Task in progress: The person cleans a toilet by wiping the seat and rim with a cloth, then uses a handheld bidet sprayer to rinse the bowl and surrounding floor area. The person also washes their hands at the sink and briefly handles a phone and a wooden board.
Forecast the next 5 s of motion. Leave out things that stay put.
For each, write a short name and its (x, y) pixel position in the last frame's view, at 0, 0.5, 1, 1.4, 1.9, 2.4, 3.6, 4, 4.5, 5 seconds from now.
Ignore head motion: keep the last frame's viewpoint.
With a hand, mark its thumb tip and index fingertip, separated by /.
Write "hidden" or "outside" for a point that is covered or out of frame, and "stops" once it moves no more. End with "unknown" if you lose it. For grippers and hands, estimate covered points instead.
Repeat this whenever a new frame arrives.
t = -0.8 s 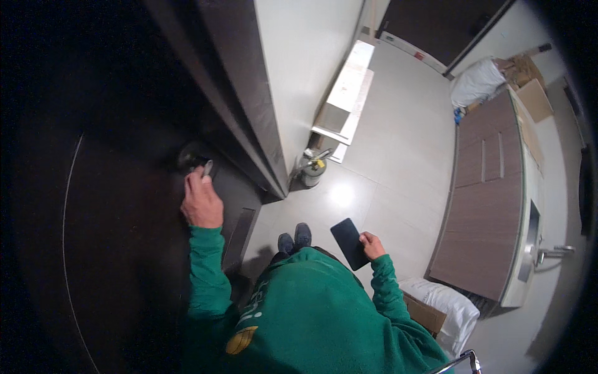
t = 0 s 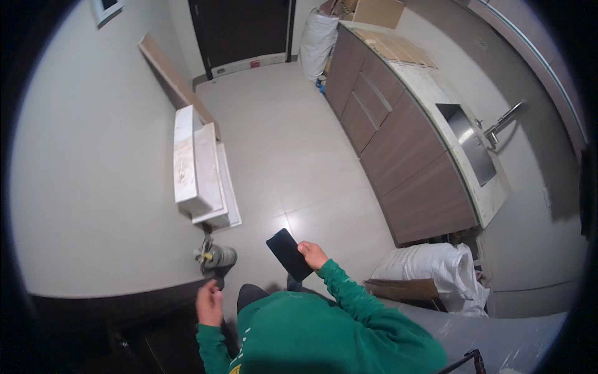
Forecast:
black smartphone: (290, 254) (336, 149) (387, 73) (393, 61) hidden hidden hidden (396, 56) stops
long wooden board: (176, 82) (176, 82) (176, 82) (176, 82) (176, 82) (176, 82) (213, 37) (196, 53) (187, 119) (258, 217)
left hand: (216, 295)/(212, 286) (256, 215)/(252, 212) (264, 141)/(261, 141) (266, 161)/(262, 162) (227, 89)/(223, 91) (162, 76)/(154, 83) (207, 39)/(202, 38) (212, 42)/(209, 46) (241, 77)/(244, 88) (315, 144)/(319, 150)
right hand: (299, 246)/(296, 251) (346, 148)/(341, 149) (395, 76)/(393, 77) (402, 61)/(403, 63) (337, 57)/(337, 58) (292, 56)/(294, 59) (205, 30)/(203, 33) (205, 39)/(197, 39) (213, 71)/(201, 80) (245, 137)/(238, 151)

